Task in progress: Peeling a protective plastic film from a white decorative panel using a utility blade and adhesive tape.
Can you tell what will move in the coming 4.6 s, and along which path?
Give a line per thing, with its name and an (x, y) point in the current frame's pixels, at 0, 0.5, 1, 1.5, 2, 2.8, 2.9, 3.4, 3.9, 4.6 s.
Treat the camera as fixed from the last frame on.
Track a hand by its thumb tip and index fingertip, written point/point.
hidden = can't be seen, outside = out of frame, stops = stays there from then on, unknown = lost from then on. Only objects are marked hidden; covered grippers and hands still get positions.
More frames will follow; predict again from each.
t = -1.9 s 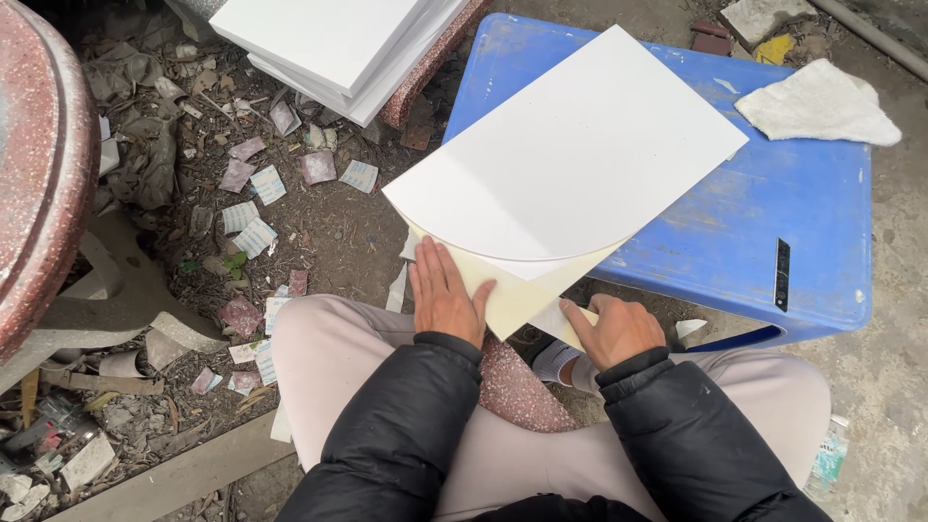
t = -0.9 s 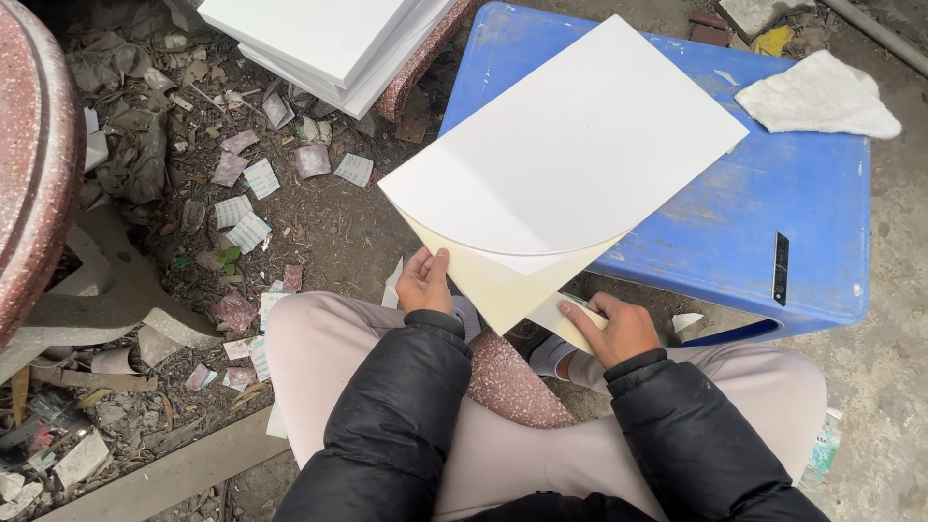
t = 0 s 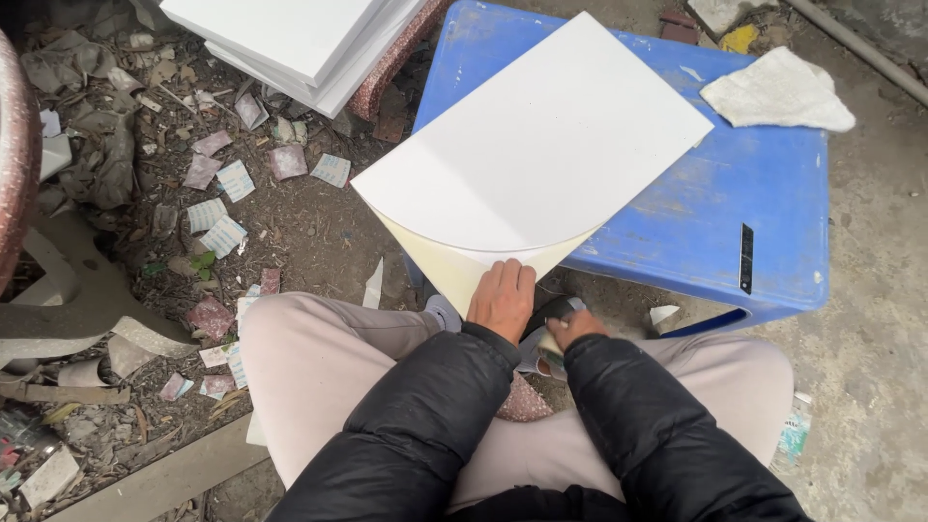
roll of masking tape: (557, 342) (648, 303) (694, 230) (696, 228) (630, 240) (559, 338) (562, 342) (622, 329) (648, 304) (687, 330)
strip of masking tape: hidden hidden hidden hidden hidden hidden hidden (470, 308) (478, 315) (633, 314)
left hand: (527, 280)/(524, 283) (534, 295)/(529, 290) (517, 335)/(473, 273) (510, 301)/(521, 276) (528, 317)/(526, 279) (481, 307)/(486, 303) (503, 313)/(485, 309) (377, 283)/(342, 281) (376, 307)/(367, 300) (637, 304)/(638, 304)
right hand: (548, 322)/(557, 328) (641, 296)/(648, 297) (647, 249)/(677, 225) (658, 255)/(677, 227) (621, 262)/(637, 236) (537, 325)/(550, 319) (533, 332)/(548, 327) (585, 312)/(609, 318) (614, 316)/(658, 332) (662, 286)/(683, 321)

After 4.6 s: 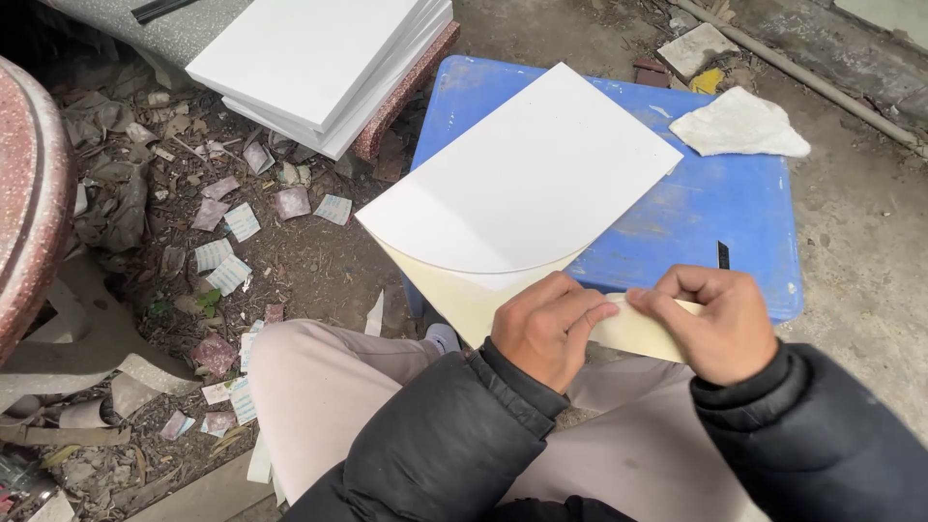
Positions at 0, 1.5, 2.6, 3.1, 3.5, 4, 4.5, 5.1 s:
roll of masking tape: (655, 328) (688, 227) stops
strip of masking tape: (606, 316) (491, 295) (513, 293) stops
left hand: (607, 304)/(608, 304) (448, 290)/(440, 288) (471, 296)/(459, 294) (469, 291)/(457, 292) (469, 289)/(456, 290) (466, 288)/(456, 290) (467, 288)/(456, 289) (472, 293)/(462, 294)
right hand: (632, 291)/(653, 322) (540, 286)/(548, 284) (559, 267)/(572, 265) (560, 265)/(572, 266) (559, 266)/(571, 267) (564, 265)/(571, 265) (547, 270)/(551, 252) (567, 274)/(591, 251)

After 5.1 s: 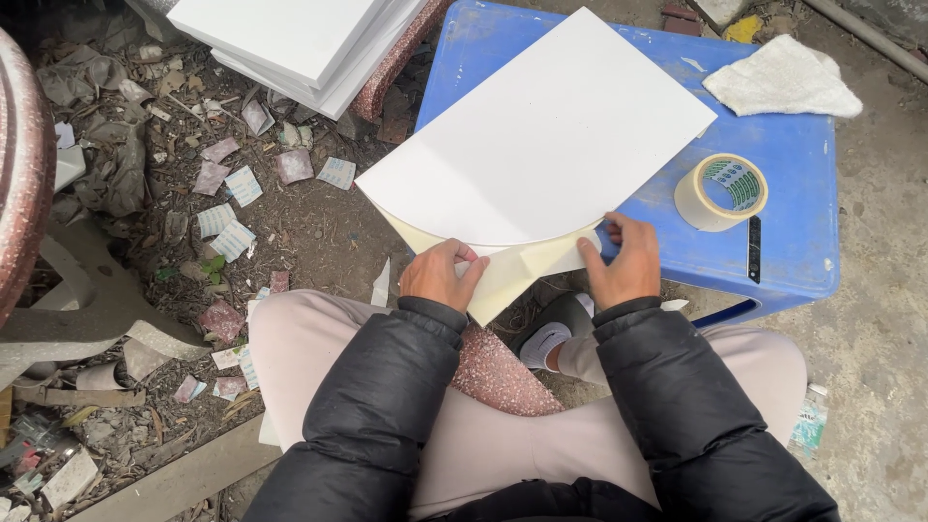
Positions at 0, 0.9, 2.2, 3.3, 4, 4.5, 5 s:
right hand: (584, 242)/(610, 217) (584, 236)/(599, 227) (584, 240)/(595, 238) (581, 235)/(588, 233) stops

